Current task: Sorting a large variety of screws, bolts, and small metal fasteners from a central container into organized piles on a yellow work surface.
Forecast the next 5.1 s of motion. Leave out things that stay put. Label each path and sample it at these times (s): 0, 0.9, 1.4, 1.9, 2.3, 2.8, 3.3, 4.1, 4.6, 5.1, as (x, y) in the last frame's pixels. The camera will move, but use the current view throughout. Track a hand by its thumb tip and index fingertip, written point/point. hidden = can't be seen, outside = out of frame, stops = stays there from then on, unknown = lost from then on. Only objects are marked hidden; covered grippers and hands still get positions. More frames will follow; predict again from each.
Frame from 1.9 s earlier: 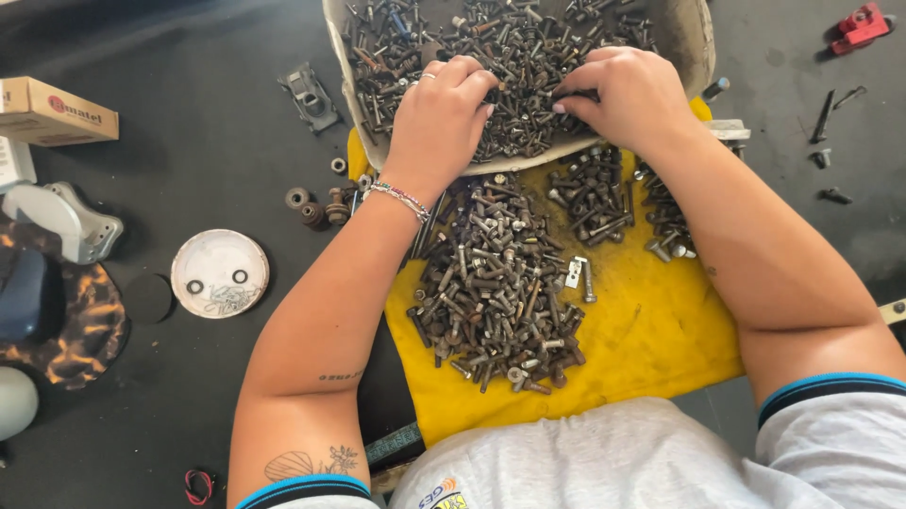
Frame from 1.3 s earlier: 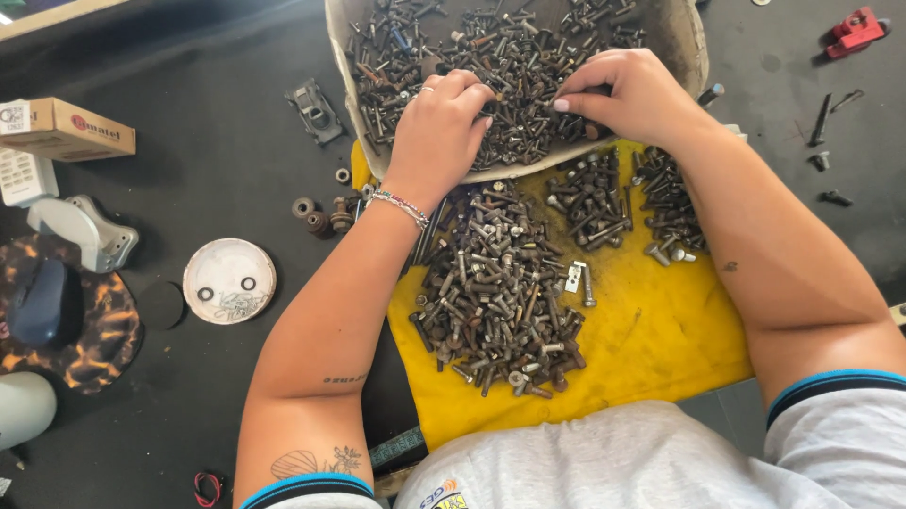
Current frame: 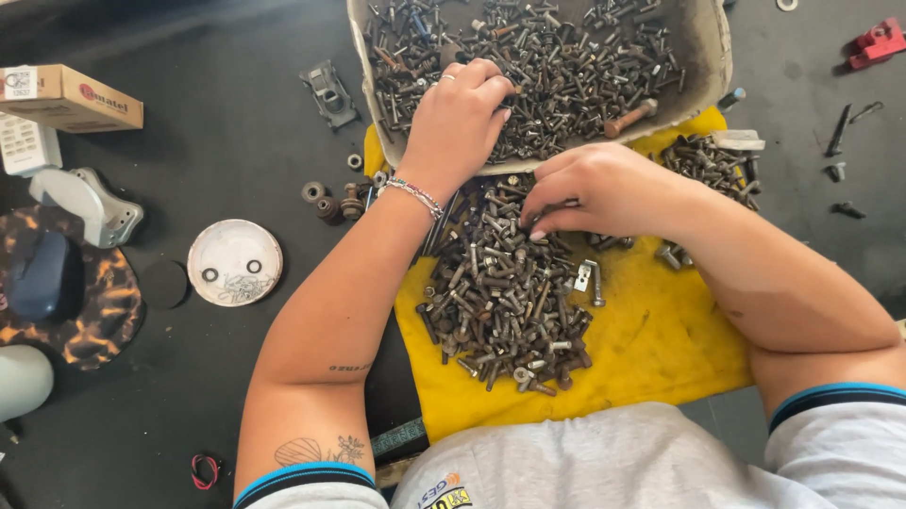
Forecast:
left hand: (504, 109)/(506, 94) (499, 107)/(505, 91) (501, 110)/(508, 81) (500, 110)/(508, 83) (500, 111)/(509, 82) (505, 114)/(514, 86) (499, 93)/(506, 68) (505, 123)/(511, 109) (507, 127)/(505, 104) (509, 132)/(497, 106)
right hand: (537, 236)/(530, 221) (590, 111)/(593, 85) (587, 114)/(561, 88) (582, 116)/(560, 88) (581, 115)/(577, 74) (580, 115)/(573, 78) (578, 115)/(569, 73) (578, 113)/(568, 65) stops

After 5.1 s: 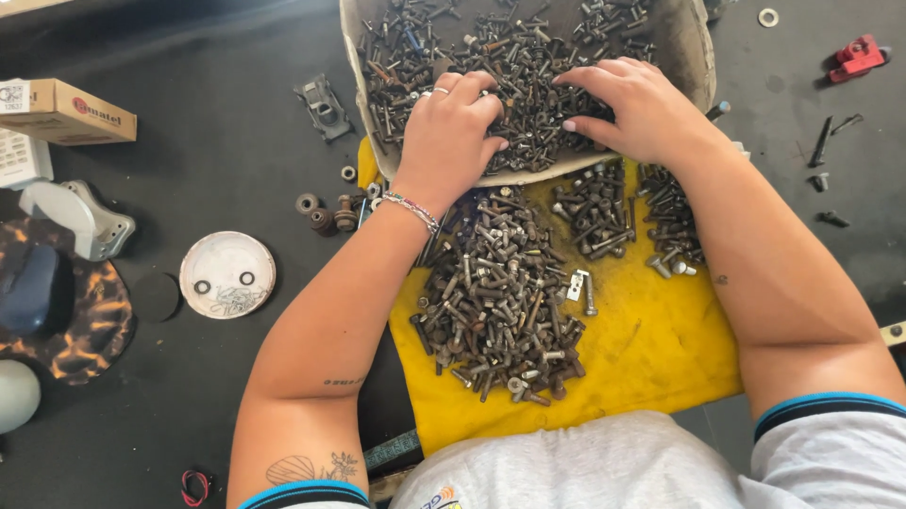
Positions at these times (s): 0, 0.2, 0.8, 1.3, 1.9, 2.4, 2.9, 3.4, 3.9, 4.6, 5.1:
short dark screw: hidden hidden (507, 100) (539, 112) (687, 114) (698, 167) hidden hidden hidden hidden hidden
left hand: (501, 145)/(489, 120) (500, 141)/(490, 127) (512, 105)/(508, 104) (527, 120)/(524, 91) (525, 132)/(536, 82) (500, 115)/(512, 75) (501, 114)/(508, 86) (500, 111)/(508, 81) (504, 105)/(512, 80) (500, 111)/(505, 84) (500, 112)/(506, 85)
right hand: (569, 125)/(559, 77) (569, 127)/(559, 80) (563, 125)/(556, 90) (550, 120)/(556, 106) (687, 129)/(696, 117) (708, 174)/(711, 157) (642, 56)/(628, 42) (631, 77)/(639, 55) (512, 370)/(506, 363) (626, 86)/(628, 64) (614, 87)/(613, 72)

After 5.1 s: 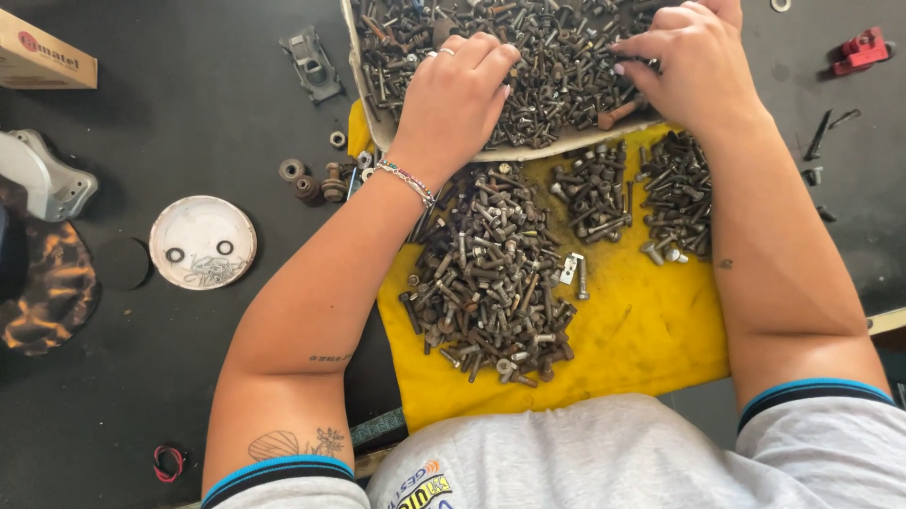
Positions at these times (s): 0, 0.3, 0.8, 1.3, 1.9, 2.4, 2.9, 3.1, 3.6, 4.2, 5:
small steel bolt: hidden hidden hidden hidden (583, 89) (608, 138) hidden hidden hidden hidden hidden
left hand: (503, 85)/(511, 55) (502, 85)/(514, 51) (504, 85)/(511, 57) (502, 86)/(511, 56) (503, 84)/(511, 56) (502, 83)/(509, 60) (500, 84)/(506, 69) (500, 84)/(505, 71) (488, 75)/(508, 68) (491, 76)/(506, 69) (495, 83)/(508, 68)
right hand: (621, 66)/(621, 50) (607, 68)/(601, 49) (599, 84)/(608, 70) (609, 73)/(620, 65) (591, 97)/(586, 79) (610, 140)/(611, 147) (531, 294)/(530, 294) (533, 292)/(527, 295) (612, 91)/(610, 75) (609, 80)/(598, 50) (577, 91)/(578, 71)

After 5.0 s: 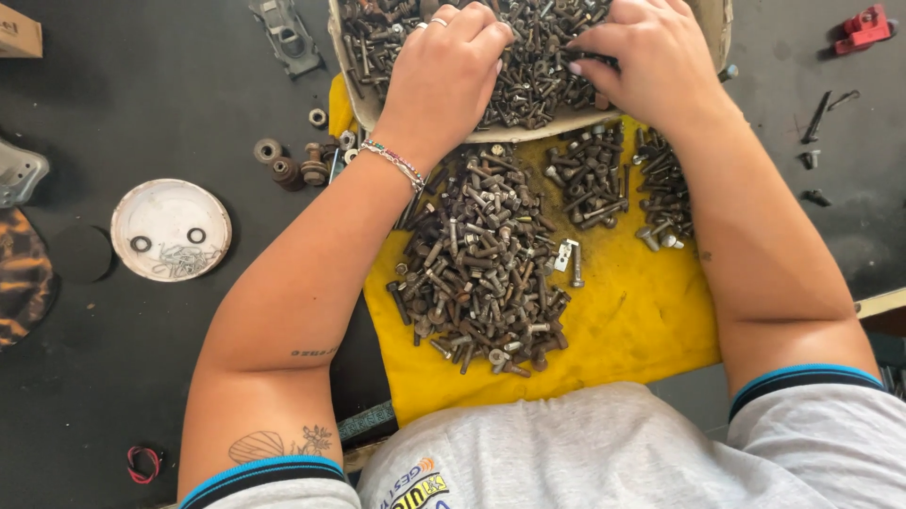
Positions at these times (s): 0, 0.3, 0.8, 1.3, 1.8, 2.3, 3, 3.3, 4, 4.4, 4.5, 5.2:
few dark steel bolts: hidden hidden hidden hidden hidden hidden (578, 66) (558, 73) (509, 97) (519, 99) (524, 103) (534, 121)
left hand: (490, 56)/(504, 39) (490, 54)/(503, 40) (491, 53)/(504, 38) (492, 53)/(505, 38) (493, 54)/(504, 39) (493, 55)/(502, 43) (556, 95)/(560, 53) (557, 72)/(577, 83) (535, 58)/(558, 65) (532, 45)/(560, 56) (537, 47)/(563, 61) (547, 51)/(579, 95)
right hand: (575, 66)/(576, 45) (582, 60)/(587, 32) (580, 63)/(583, 41) (585, 78)/(589, 60) (580, 76)/(579, 64) (574, 77)/(576, 62) (592, 61)/(584, 53) (563, 69)/(564, 63) (567, 63)/(559, 47) (561, 68)/(549, 47) (552, 83)/(539, 59) (549, 107)/(546, 98)

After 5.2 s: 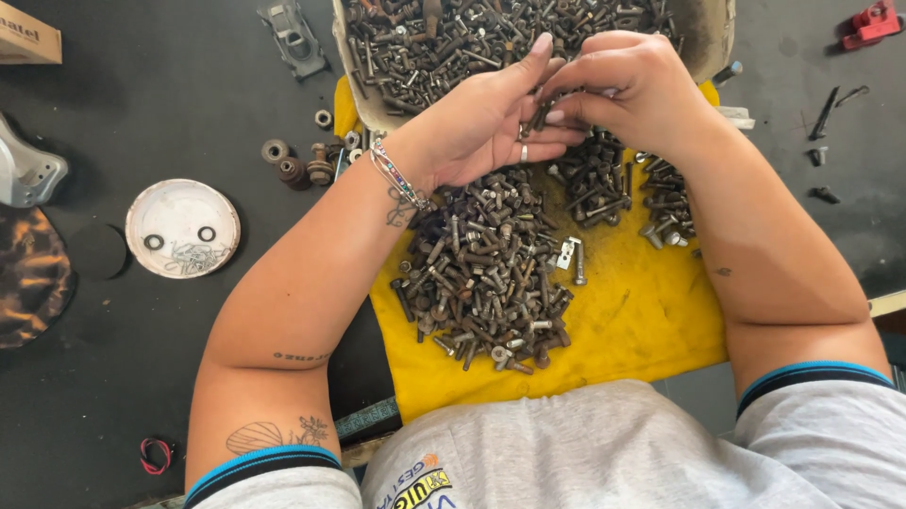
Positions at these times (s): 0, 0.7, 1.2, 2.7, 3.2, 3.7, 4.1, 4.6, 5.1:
left hand: (548, 48)/(581, 91) (552, 58)/(582, 46) (557, 46)/(591, 35) (476, 1)/outside (475, 35)/outside (465, 36)/outside (510, 67)/(505, 14) (493, 53)/(496, 6) (488, 48)/(496, 3)
right hand: (552, 104)/(549, 95) (552, 113)/(556, 99) (555, 111)/(555, 96) (718, 157)/(718, 139) (672, 127)/(659, 60) (594, 78)/(568, 55) (599, 70)/(576, 69) (576, 95)/(581, 67) (576, 59)/(558, 51)

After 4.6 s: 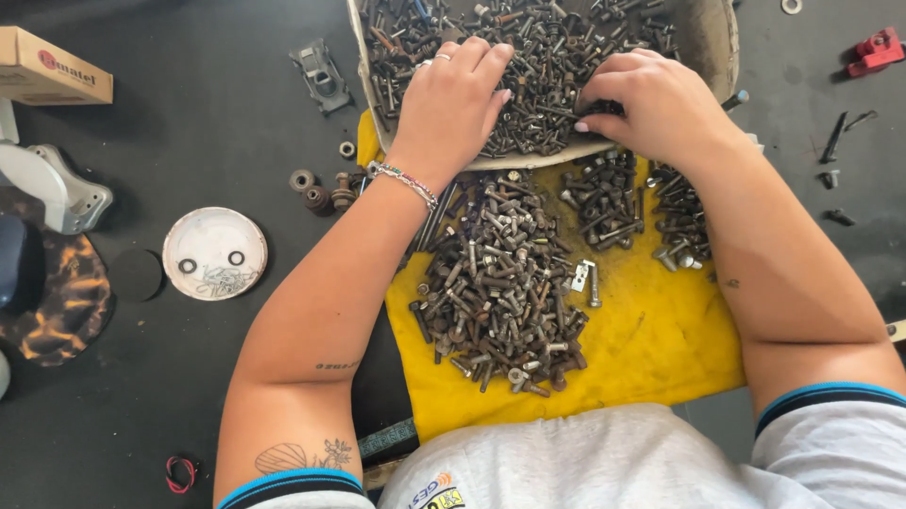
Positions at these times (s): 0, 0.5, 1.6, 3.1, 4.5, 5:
right hand: (582, 128)/(587, 102) (581, 96)/(564, 88) (625, 54)/(631, 52) (642, 60)/(648, 58) (629, 75)/(630, 71) (621, 66)/(622, 59)

